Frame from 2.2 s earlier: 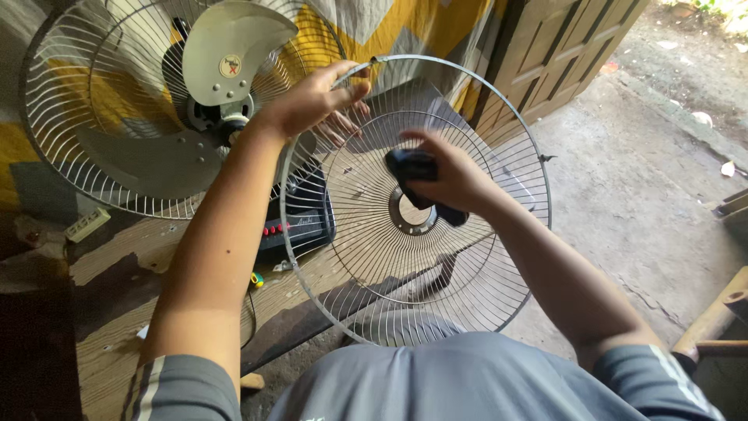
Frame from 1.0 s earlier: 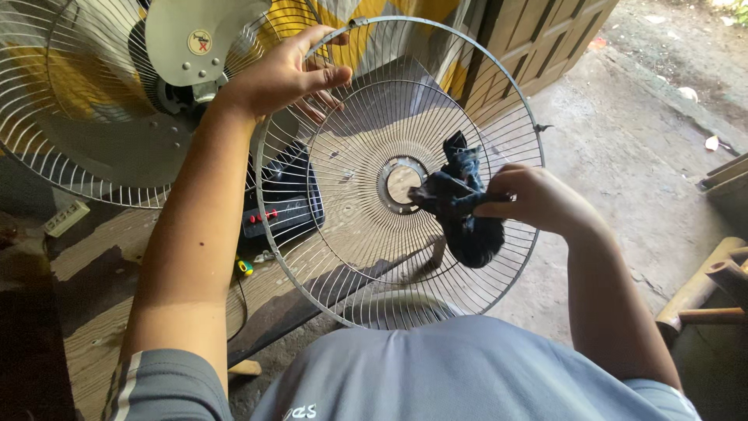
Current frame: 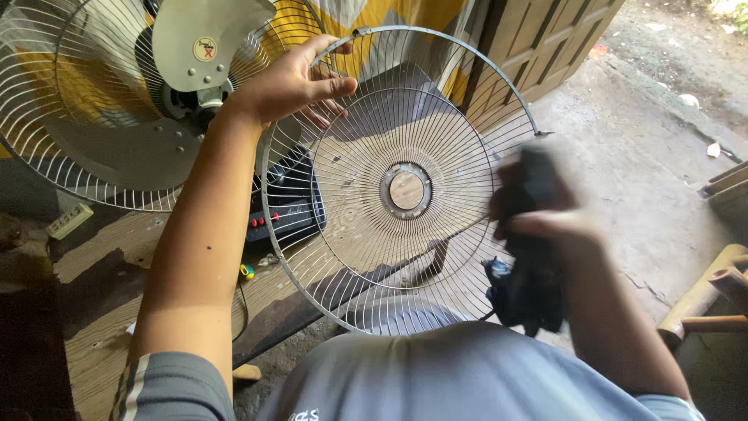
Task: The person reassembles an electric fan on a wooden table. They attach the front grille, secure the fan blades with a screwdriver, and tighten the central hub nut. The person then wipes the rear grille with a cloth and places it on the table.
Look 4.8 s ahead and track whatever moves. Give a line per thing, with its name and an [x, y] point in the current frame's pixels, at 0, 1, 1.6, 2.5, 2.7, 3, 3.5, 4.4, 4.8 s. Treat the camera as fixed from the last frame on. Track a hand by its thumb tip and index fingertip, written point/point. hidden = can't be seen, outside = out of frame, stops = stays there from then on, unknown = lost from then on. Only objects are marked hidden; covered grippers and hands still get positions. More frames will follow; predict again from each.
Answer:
round wire fan grille: [406, 189] [404, 195] [406, 195] [408, 186] [379, 187] [370, 173] [409, 154] [412, 171] [401, 178]
dark cloth: [532, 246] [481, 279] [480, 277] [483, 255] [480, 221] [462, 186] [479, 177] [485, 194] [480, 191]
left hand: [351, 88]/[340, 41] [345, 111]/[360, 50] [354, 110]/[369, 56] [313, 114]/[340, 61] [255, 156]/[282, 94] [240, 171]/[273, 141] [309, 172]/[325, 151] [310, 190]/[329, 168] [301, 199]/[321, 183]
right hand: [525, 224]/[523, 157] [398, 215]/[394, 195] [403, 220]/[396, 202] [423, 190]/[414, 166] [450, 160]/[449, 125] [440, 155]/[434, 117] [397, 169]/[400, 152] [397, 180]/[405, 168] [422, 194]/[425, 183]

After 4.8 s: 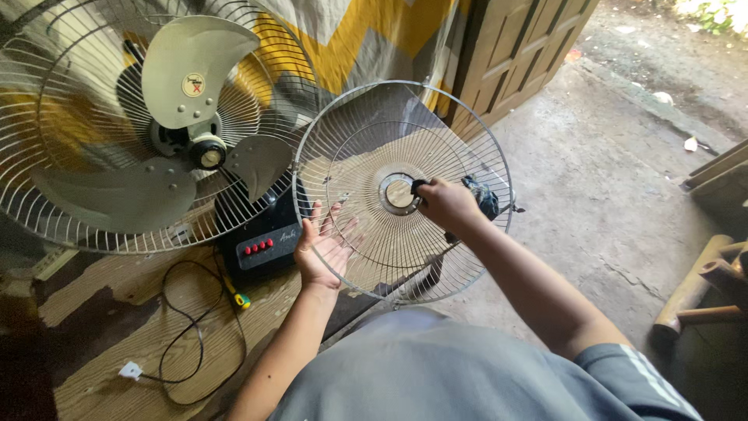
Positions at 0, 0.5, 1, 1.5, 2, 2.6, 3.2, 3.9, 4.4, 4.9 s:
round wire fan grille: [400, 193] [407, 185] [413, 192] [413, 193] [416, 188] [416, 193] stops
dark cloth: [477, 201] [490, 198] [488, 209] [490, 212] [484, 216] [494, 214] [486, 224] [489, 225] [490, 229] [490, 232]
left hand: [302, 220]/[319, 202] [302, 213]/[323, 191] [308, 216]/[329, 193] [305, 221]/[327, 196] [305, 216]/[327, 190] [304, 223]/[330, 194] stops
right hand: [419, 207]/[422, 196] [421, 194]/[429, 183] [402, 193]/[407, 183] [417, 192]/[422, 182] [398, 211]/[404, 202] [431, 198]/[433, 182] [422, 237]/[428, 226] [403, 221]/[405, 206] [413, 231]/[413, 215] [408, 227]/[408, 213]

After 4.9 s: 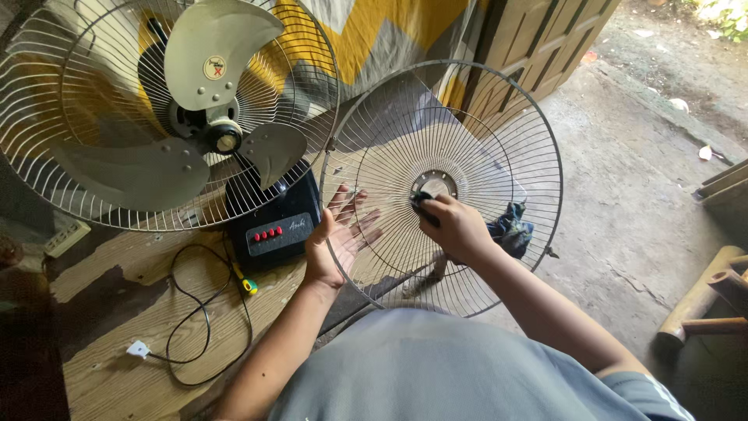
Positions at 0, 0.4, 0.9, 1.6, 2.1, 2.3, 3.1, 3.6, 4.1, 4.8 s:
round wire fan grille: [435, 192] [432, 191] [429, 193] [431, 191] [432, 195] [432, 194] [437, 194] [442, 197] [424, 186] [426, 168]
dark cloth: [505, 232] [501, 230] [500, 228] [498, 230] [505, 228] [488, 241] [504, 228] [489, 240] [501, 215] [497, 201]
left hand: [323, 210]/[346, 186] [324, 211]/[347, 184] [322, 213]/[345, 187] [322, 213]/[345, 187] [322, 213]/[345, 187] [321, 213]/[344, 188] [325, 211]/[349, 185] [330, 213]/[353, 187] [316, 210]/[337, 185] [313, 200]/[334, 171]
right hand: [421, 222]/[422, 208] [419, 215]/[421, 203] [432, 229]/[431, 216] [413, 225]/[416, 210] [444, 224]/[444, 212] [448, 213]/[450, 202] [418, 207]/[428, 196] [448, 198]/[451, 186] [439, 222]/[445, 214] [418, 203]/[423, 186]

